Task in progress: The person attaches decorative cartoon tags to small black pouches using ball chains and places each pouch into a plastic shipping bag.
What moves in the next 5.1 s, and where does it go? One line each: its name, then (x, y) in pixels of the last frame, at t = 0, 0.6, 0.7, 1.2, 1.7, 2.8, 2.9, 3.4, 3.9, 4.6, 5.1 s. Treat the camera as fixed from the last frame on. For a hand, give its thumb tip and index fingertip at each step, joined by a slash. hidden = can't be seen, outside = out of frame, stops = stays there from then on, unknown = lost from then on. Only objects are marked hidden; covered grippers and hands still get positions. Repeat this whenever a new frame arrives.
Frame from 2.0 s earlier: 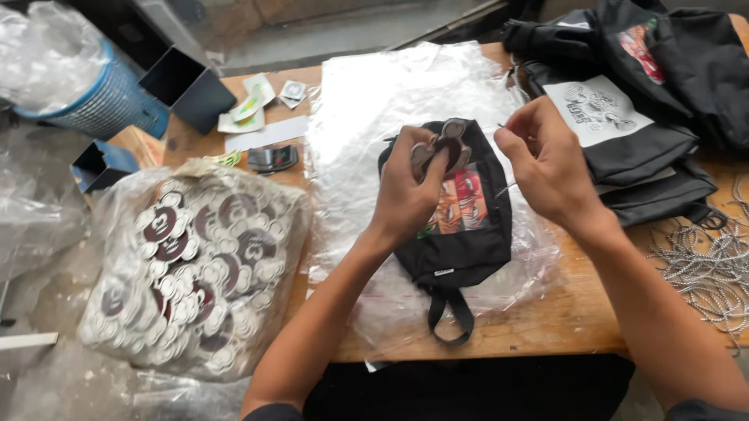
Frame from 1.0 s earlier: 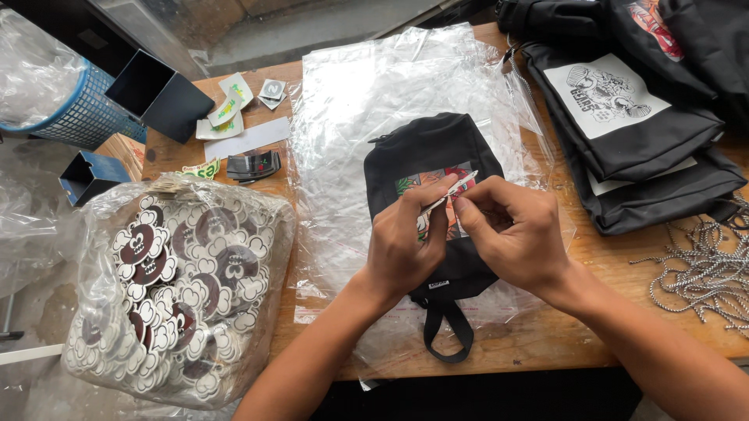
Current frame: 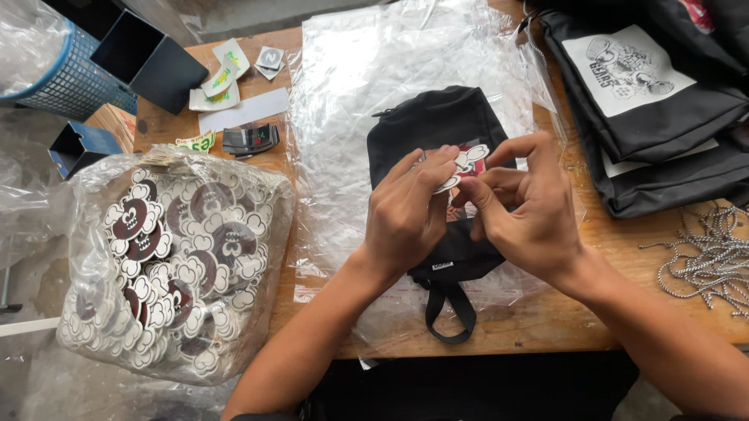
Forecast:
black pouch with anime eyes print: (439, 181) (439, 181) (439, 181) (439, 181) (449, 174) (427, 106) (426, 105) (423, 105) (417, 104) (420, 102) (422, 100)
skull-and-crossbones cartoon tag: (459, 168) (454, 168) (461, 172) (493, 199) (513, 186) (496, 205) (500, 205) (496, 209) (463, 206) stops
silver ball chain: (466, 181) (481, 177) (502, 167) (519, 171) (545, 157) (476, 179) (479, 175) (469, 194) (452, 184) (454, 176) (460, 170)
left hand: (453, 176)/(454, 167) (435, 176)/(453, 171) (440, 180)/(457, 177) (447, 248)/(453, 188) (387, 148)/(383, 156) (451, 194)/(429, 199) (450, 186)/(431, 197) (460, 195)/(457, 199) (434, 179)/(427, 188) (450, 174)/(448, 173) (452, 172)/(453, 173)
right hand: (468, 180)/(486, 163) (485, 158)/(491, 156) (523, 135)/(531, 138) (522, 143)/(527, 145) (548, 113)/(551, 119) (477, 179)/(487, 168) (480, 179)/(492, 164) (464, 183)/(484, 172) (481, 180)/(479, 185) (471, 167)/(463, 156) (468, 167)/(467, 156)

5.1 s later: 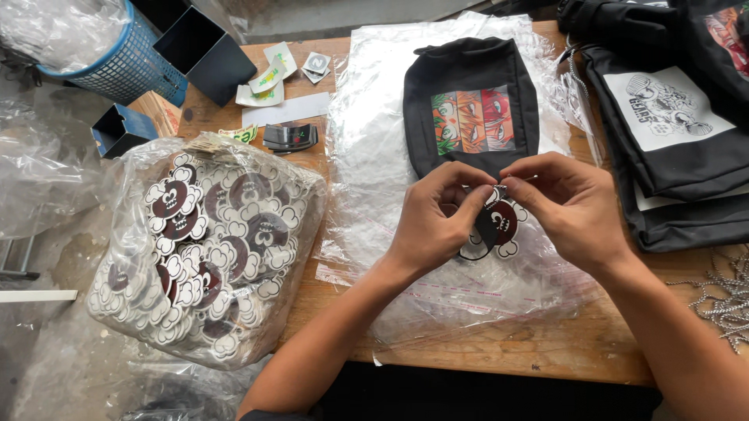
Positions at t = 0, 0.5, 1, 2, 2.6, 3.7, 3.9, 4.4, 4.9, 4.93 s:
silver ball chain: (499, 187) (499, 183) (495, 188) (492, 194) (495, 200) (486, 196) (488, 195) (490, 200) (495, 197) (495, 198)
left hand: (491, 188)/(492, 189) (491, 187)/(494, 181) (491, 189)/(494, 185) (487, 196)/(497, 194) (489, 199)/(497, 201) (484, 197)/(485, 202) (490, 200)/(488, 202) (483, 193)/(488, 198) stops
right hand: (505, 186)/(505, 175) (507, 180)/(507, 167) (500, 184)/(498, 179) (502, 188)/(496, 194) (493, 203)/(490, 215) (496, 199)/(492, 208) (497, 197)/(496, 202) (496, 193)/(498, 196) (499, 190)/(502, 200) (499, 190)/(502, 201)

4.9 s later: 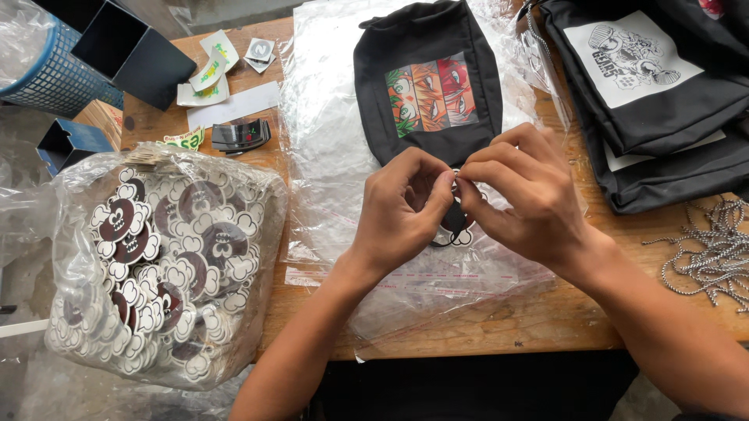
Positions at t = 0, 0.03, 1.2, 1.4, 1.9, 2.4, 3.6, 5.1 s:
black pouch with anime eyes print: (428, 91) (429, 90) (426, 94) (425, 96) (428, 97) (422, 133) (560, 214) (614, 312)
skull-and-crossbones cartoon tag: (454, 215) (455, 215) (459, 217) (445, 214) (467, 200) (422, 118) (574, 253) (603, 322)
silver ball chain: (455, 179) (456, 179) (453, 177) (444, 166) (427, 174) (426, 165) (606, 293) (647, 359)
left hand: (449, 173)/(452, 176) (449, 173)/(452, 175) (440, 168)/(445, 175) (427, 159)/(432, 163) (430, 178)/(416, 155) (459, 234)/(418, 214) (528, 244)/(522, 183) (487, 224)/(487, 228)
right hand: (459, 170)/(463, 181) (458, 171)/(463, 182) (470, 160)/(472, 163) (463, 171)/(465, 159) (465, 199)/(467, 175) (418, 102)/(410, 67) (629, 231)/(593, 188) (643, 320)/(650, 292)

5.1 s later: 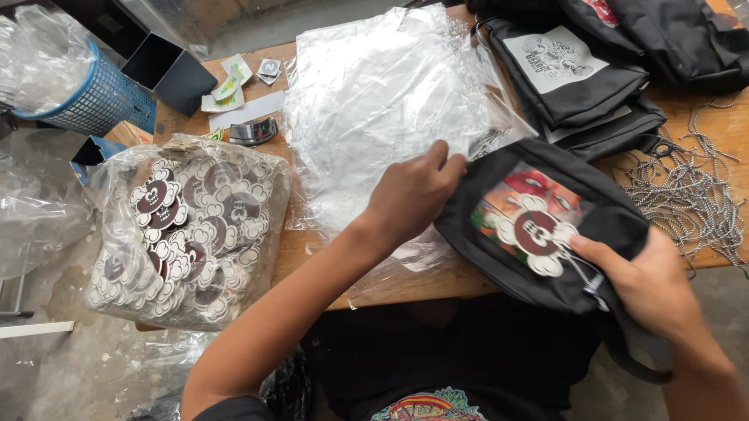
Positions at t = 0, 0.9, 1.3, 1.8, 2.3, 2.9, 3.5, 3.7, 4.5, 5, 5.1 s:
black pouch with anime eyes print: (542, 222) (438, 121) (401, 111) (346, 107) (406, 89) (419, 101) (414, 114) stops
skull-and-crossbones cartoon tag: (536, 233) (436, 126) (405, 113) (351, 111) (403, 90) (419, 103) (412, 121) stops
clear plastic shipping bag: (398, 140) (418, 142) (403, 143) (369, 152) (402, 141) (418, 148) (418, 157) stops
left hand: (448, 173)/(448, 175) (443, 175)/(454, 148) (360, 222)/(355, 181) (337, 218)/(338, 177) (340, 225)/(351, 196) (345, 238)/(356, 215) (354, 275)/(344, 241) (360, 189)/(354, 152) (386, 148)/(358, 99) (235, 180)/(224, 163) (218, 164)/(212, 152)
right hand: (574, 241)/(582, 224) (457, 165)/(460, 157) (430, 149)/(433, 138) (376, 150)/(376, 132) (409, 125)/(422, 117) (445, 147)/(457, 159) (432, 273)/(445, 246) (435, 168)/(452, 134) (392, 138)/(422, 92) (239, 123)/(248, 111) (235, 121)/(242, 112)

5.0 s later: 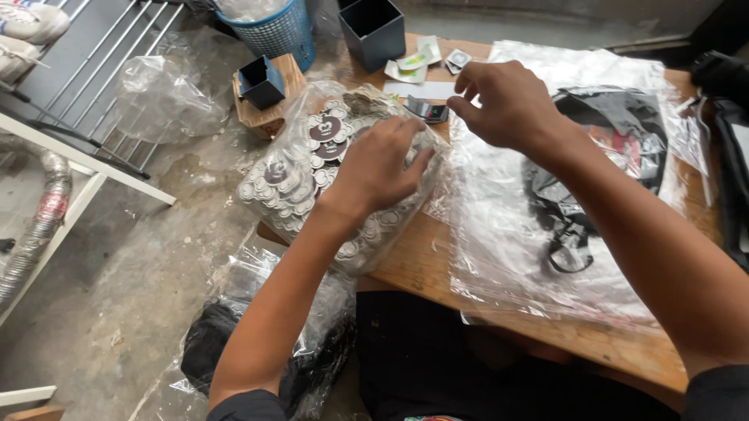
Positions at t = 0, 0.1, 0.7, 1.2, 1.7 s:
small black sticker: hidden (427, 109) (433, 104) (567, 88) (708, 306)
left hand: (433, 152)/(425, 132) (420, 132)/(415, 119) (420, 101)/(418, 103) (537, 151)/(514, 105) (553, 260)/(574, 245)
right hand: (452, 103)/(462, 96) (438, 99)/(446, 94) (439, 110)/(445, 113) (578, 110)/(576, 100) (732, 347)/(730, 331)

